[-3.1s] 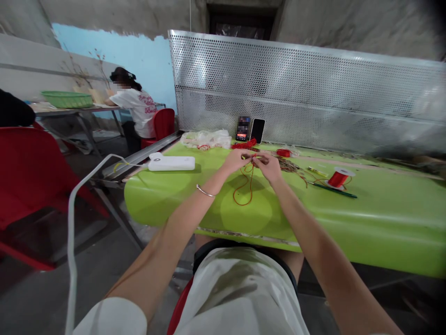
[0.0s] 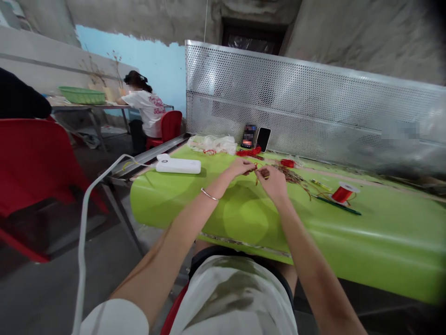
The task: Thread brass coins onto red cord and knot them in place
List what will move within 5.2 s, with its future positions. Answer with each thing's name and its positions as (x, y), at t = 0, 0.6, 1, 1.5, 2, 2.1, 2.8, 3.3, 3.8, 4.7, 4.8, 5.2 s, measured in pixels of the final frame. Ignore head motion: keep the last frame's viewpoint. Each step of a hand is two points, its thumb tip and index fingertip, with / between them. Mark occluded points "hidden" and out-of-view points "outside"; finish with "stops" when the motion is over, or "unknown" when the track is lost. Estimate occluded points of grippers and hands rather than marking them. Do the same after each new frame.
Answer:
red cord with brass coins: (256, 169) (256, 170) (257, 168) (260, 167) (260, 166) (260, 166) (264, 171) (268, 175) stops
left hand: (256, 167)/(252, 171) (256, 165)/(252, 170) (257, 165)/(255, 168) (260, 165)/(259, 167) (261, 163)/(259, 164) (261, 162)/(259, 164) (266, 169)/(265, 173) (268, 174)/(268, 174) (268, 174)/(267, 172) (261, 177)/(267, 177) (262, 175)/(267, 175) (270, 178)/(267, 178)
right hand: (255, 170)/(257, 174) (256, 172)/(258, 178) (259, 173)/(262, 179) (264, 177)/(267, 183) (265, 177)/(268, 184) (265, 178)/(268, 184) (264, 176)/(263, 171) (267, 172)/(268, 175) (271, 170)/(271, 175) (272, 174)/(274, 173) stops

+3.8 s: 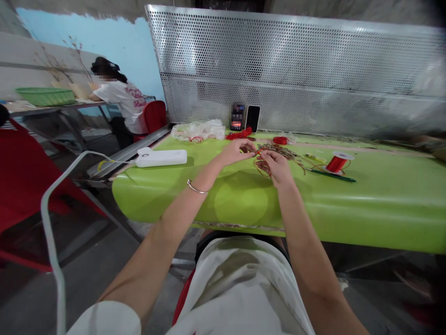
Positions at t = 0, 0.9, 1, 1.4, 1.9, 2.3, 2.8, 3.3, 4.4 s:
red cord with brass coins: (259, 155) (257, 156) (257, 157) (259, 156) (256, 155) (258, 155) (259, 155) (256, 156) (249, 154)
left hand: (257, 155)/(255, 153) (250, 159)/(256, 158) (250, 157)/(256, 155) (259, 159)/(257, 159) (258, 158)/(256, 159) (258, 157)/(258, 157) (263, 155)/(259, 158) (257, 153)/(253, 156) (238, 138)/(235, 139)
right hand: (259, 150)/(260, 156) (261, 154)/(263, 153) (261, 154)/(263, 153) (261, 152)/(265, 153) (256, 153)/(257, 154) (260, 150)/(261, 155) (262, 148)/(262, 153) (255, 159)/(253, 157) (267, 160)/(268, 154)

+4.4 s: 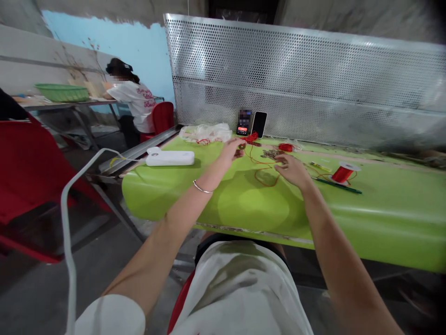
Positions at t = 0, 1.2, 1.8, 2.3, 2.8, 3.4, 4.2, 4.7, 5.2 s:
left hand: (245, 143)/(243, 143) (253, 151)/(252, 153) (253, 154)/(254, 156) (254, 157)/(256, 158) (254, 159)/(258, 160) (256, 158)/(255, 160) (254, 167)/(255, 169) (253, 169)/(254, 171) (260, 162)/(258, 163)
right hand: (273, 165)/(274, 160) (255, 152)/(258, 147) (259, 153)/(256, 149) (257, 156)/(254, 156) (258, 155)/(256, 156) (338, 114)/(335, 116) unknown

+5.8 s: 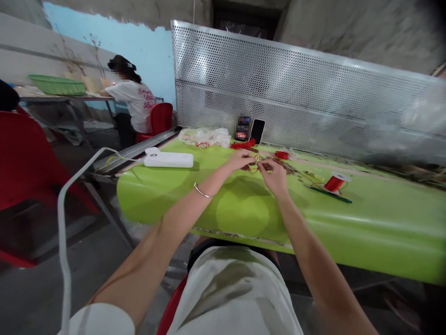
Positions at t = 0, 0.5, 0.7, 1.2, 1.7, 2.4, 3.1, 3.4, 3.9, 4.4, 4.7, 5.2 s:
red cord with brass coins: (256, 162) (256, 162) (257, 165) (259, 164) (257, 165) (257, 165) (262, 165) (265, 165) stops
left hand: (257, 160)/(255, 163) (255, 157)/(254, 159) (258, 160)/(256, 163) (261, 163)/(259, 166) (259, 161)/(256, 166) (259, 162)/(257, 169) (262, 167)/(261, 168) (262, 165)/(263, 164) (263, 168)/(263, 168) (264, 167)/(264, 166) stops
right hand: (258, 163)/(257, 166) (259, 168)/(258, 171) (259, 168)/(258, 171) (260, 167)/(260, 171) (259, 170)/(259, 173) (263, 173)/(263, 175) (268, 168)/(269, 173) (268, 164)/(267, 167) (263, 165)/(262, 167) (263, 166)/(260, 168) (266, 164)/(264, 167) (265, 165)/(265, 168)

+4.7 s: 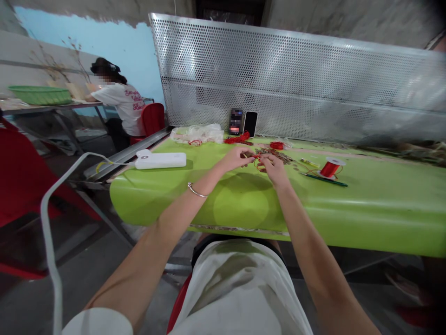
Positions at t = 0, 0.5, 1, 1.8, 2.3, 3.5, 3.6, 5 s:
red cord with brass coins: (258, 160) (258, 160) (255, 160) (255, 163) (259, 166) (258, 155) (258, 155) (246, 159)
left hand: (257, 160)/(256, 159) (257, 159)/(256, 156) (256, 159)/(255, 157) (254, 162)/(254, 162) (259, 164)/(258, 165) (259, 155)/(256, 159) (258, 155)/(256, 158) (232, 133)/(231, 139)
right hand: (258, 156)/(257, 160) (258, 157)/(257, 161) (254, 157)/(255, 162) (257, 153)/(253, 167) (255, 157)/(257, 165) (260, 155)/(257, 158) (259, 156)/(257, 159) (281, 150)/(277, 153)

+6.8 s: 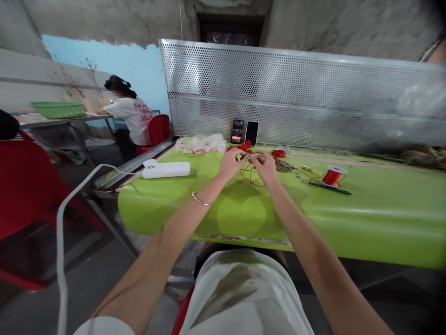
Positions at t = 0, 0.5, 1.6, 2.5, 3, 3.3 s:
left hand: (249, 156)/(248, 158) (250, 159)/(249, 161) (250, 163)/(249, 164) (253, 171)/(250, 172) (251, 165)/(250, 167) (251, 161)/(251, 164)
right hand: (250, 157)/(251, 153) (251, 161)/(248, 157) (345, 116)/(338, 115) unknown

